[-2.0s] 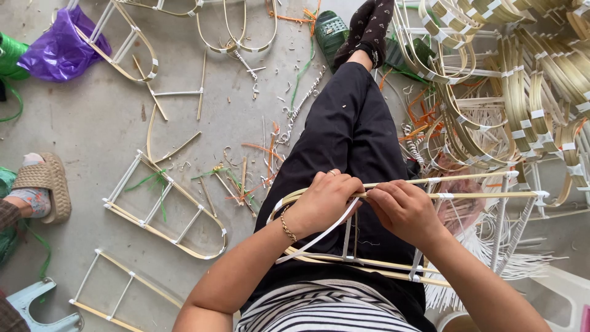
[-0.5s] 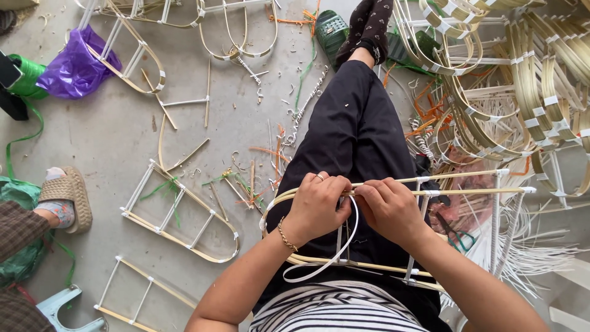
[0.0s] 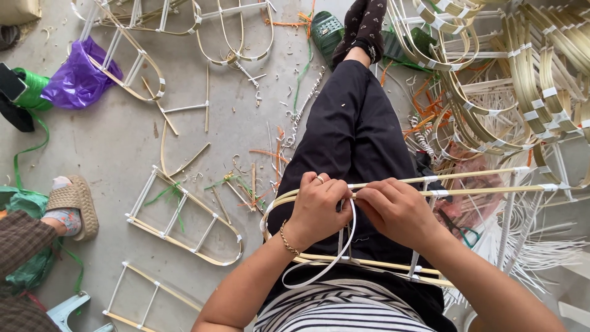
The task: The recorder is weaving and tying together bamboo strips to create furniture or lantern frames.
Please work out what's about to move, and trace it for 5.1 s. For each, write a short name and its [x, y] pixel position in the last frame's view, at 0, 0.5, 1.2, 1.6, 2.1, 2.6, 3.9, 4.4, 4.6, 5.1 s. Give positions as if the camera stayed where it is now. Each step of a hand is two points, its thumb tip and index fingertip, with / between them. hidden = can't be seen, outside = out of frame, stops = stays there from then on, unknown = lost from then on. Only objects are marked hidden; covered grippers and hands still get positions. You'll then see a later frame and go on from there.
white binding strip: [337, 255] [323, 190] [356, 130] [355, 127] [360, 129] [354, 187] [319, 140] [323, 141] [323, 145] [317, 161]
left hand: [347, 198]/[343, 199] [346, 199]/[346, 196] [341, 196]/[343, 194] [340, 198]/[341, 194] [342, 203]/[343, 197] [342, 200]/[344, 199] [344, 200]/[336, 200] [332, 198]/[342, 188] [337, 198]/[341, 194] [342, 206]/[345, 203]
right hand: [359, 204]/[362, 194] [359, 176]/[362, 171] [421, 132]/[429, 133] [365, 198]/[360, 188] [352, 200]/[346, 191] [351, 203]/[351, 216] [331, 178]/[347, 178] [330, 162]/[340, 176] [331, 166]/[342, 178] [351, 182]/[352, 183]

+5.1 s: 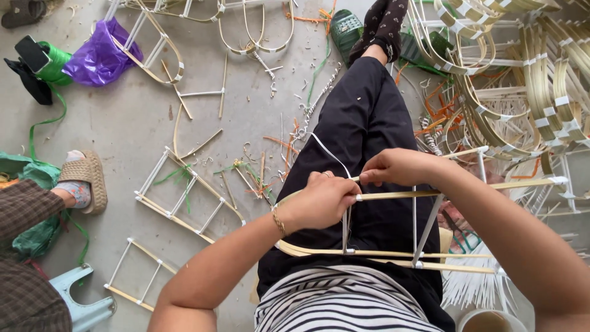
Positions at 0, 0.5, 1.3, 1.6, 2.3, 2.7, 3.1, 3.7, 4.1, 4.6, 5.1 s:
U-shaped bamboo frame with white rungs: [411, 217] [410, 214] [417, 226] [423, 209] [424, 218] [425, 220] [422, 219] [435, 224] [433, 219] [433, 218] [427, 208]
white binding strip: [332, 156] [332, 157] [324, 156] [314, 168] [382, 151] [351, 143] [348, 148] [356, 144] [354, 155] [331, 155] [351, 109]
left hand: [353, 202]/[356, 199] [349, 191]/[347, 191] [354, 201]/[356, 195] [353, 205]/[358, 192] [348, 202]/[366, 197] [356, 201]/[362, 194] [353, 198]/[356, 198] [360, 206]/[368, 199] [359, 202]/[365, 196] [361, 201]/[361, 194] [357, 193]/[361, 186]
right hand: [363, 179]/[364, 181] [356, 209]/[353, 199] [357, 221]/[362, 226] [368, 166]/[367, 177] [441, 105]/[419, 119] [391, 236]/[382, 231] [364, 198]/[356, 181] [369, 205]/[368, 192] [371, 229]/[375, 224] [360, 156]/[357, 169] [490, 43]/[473, 41]

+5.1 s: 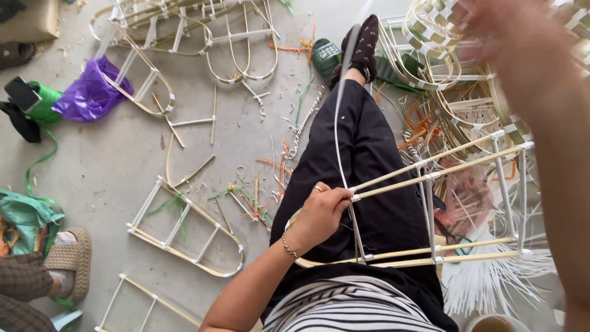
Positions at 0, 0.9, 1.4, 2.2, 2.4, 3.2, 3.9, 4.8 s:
U-shaped bamboo frame with white rungs: [413, 212] [405, 212] [388, 201] [381, 194] [385, 196] [405, 209] [399, 222] [413, 224]
white binding strip: [337, 124] [315, 164] [334, 207] [331, 195] [334, 198] [386, 212] [398, 210] [419, 221]
left hand: [348, 202]/[350, 196] [338, 209]/[339, 202] [330, 200]/[327, 200] [326, 194]/[321, 186] [328, 199]/[321, 197] [339, 205]/[342, 202] [342, 204]/[337, 201] [358, 221]/[352, 212]
right hand: [451, 64]/[437, 63] [355, 211]/[349, 194] [336, 218]/[342, 206] [323, 219]/[320, 194] [327, 214]/[319, 195] [453, 229]/[455, 244] [538, 225]/[510, 222] [365, 207]/[378, 220]

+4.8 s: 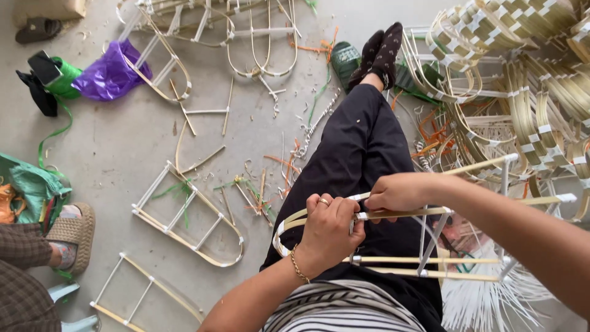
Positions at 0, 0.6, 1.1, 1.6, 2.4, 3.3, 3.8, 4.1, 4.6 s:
U-shaped bamboo frame with white rungs: [417, 229] [422, 234] [414, 234] [412, 232] [420, 230] [427, 238] [429, 226] [436, 220] [419, 195]
white binding strip: [422, 226] [425, 275] [400, 206] [356, 253] [343, 245] [375, 272] [374, 268] [378, 271] [445, 186]
left hand: [360, 221]/[355, 211] [358, 225]/[355, 220] [351, 219]/[354, 210] [352, 210]/[348, 208] [351, 205]/[348, 204] [363, 211]/[358, 208] [363, 208]/[359, 204] [363, 209]/[358, 204] [345, 202]/[348, 200]
right hand: [369, 208]/[381, 223] [363, 206]/[360, 197] [353, 252]/[350, 228] [390, 300]/[377, 298] [354, 209]/[352, 201] [371, 212]/[366, 212] [368, 210]/[364, 215] [367, 208]/[367, 204] [503, 201]/[498, 196]

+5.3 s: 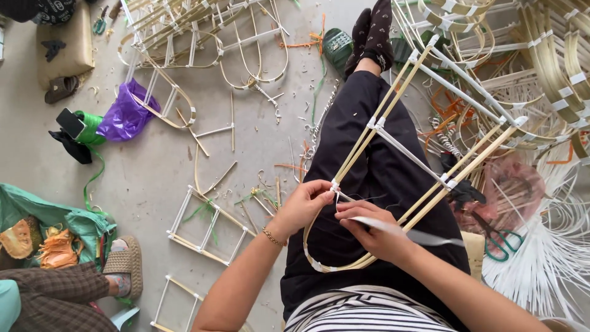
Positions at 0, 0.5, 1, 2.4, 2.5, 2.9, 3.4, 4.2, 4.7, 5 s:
U-shaped bamboo frame with white rungs: [401, 166] [393, 179] [407, 174] [393, 163] [393, 162] [386, 159] [401, 178] [390, 183] [422, 180] [424, 180]
white binding strip: [406, 232] [433, 246] [365, 233] [464, 208] [445, 207] [382, 169] [360, 205] [354, 231] [375, 233] [421, 185]
left hand: [333, 193]/[338, 191] [336, 198]/[328, 197] [340, 204]/[331, 205] unknown
right hand: [345, 223]/[342, 218] [368, 229]/[358, 218] [396, 217]/[393, 212] [368, 165]/[368, 157] [373, 165]/[374, 158] [386, 176]/[383, 173] [369, 203]/[372, 206] [369, 231]/[368, 218] [348, 219]/[341, 215] [351, 213]/[343, 204]

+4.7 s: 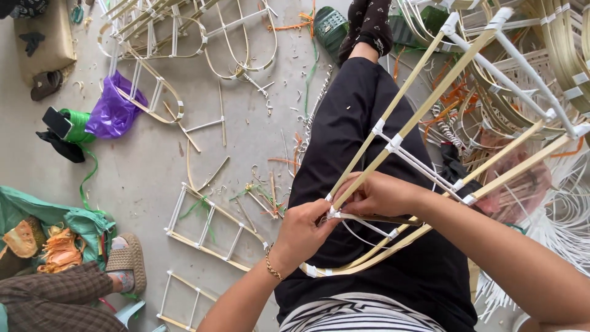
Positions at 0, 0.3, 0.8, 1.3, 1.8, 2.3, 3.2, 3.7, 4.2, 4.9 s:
U-shaped bamboo frame with white rungs: [419, 171] [421, 170] [414, 169] [388, 170] [385, 170] [384, 174] [383, 181] [361, 178] [332, 193] [319, 213]
white binding strip: [369, 227] [419, 175] [449, 252] [337, 212] [344, 212] [401, 266] [408, 284] [421, 263] [336, 215] [379, 216]
left hand: [342, 219]/[331, 212] [340, 214]/[334, 205] [343, 204]/[343, 199] [329, 199]/[326, 190] [325, 200]/[338, 181] [330, 196]/[332, 195] [335, 203]/[333, 201] [327, 192]/[322, 189] [297, 215]/[298, 215] [290, 236]/[291, 235]
right hand: [341, 213]/[334, 208] [345, 206]/[337, 196] [361, 193]/[363, 195] [347, 234]/[347, 232] [366, 234]/[357, 227] [341, 190]/[346, 187] [365, 239]/[362, 232] [393, 206]/[385, 200] [372, 259]/[369, 254] [428, 207]/[407, 192]

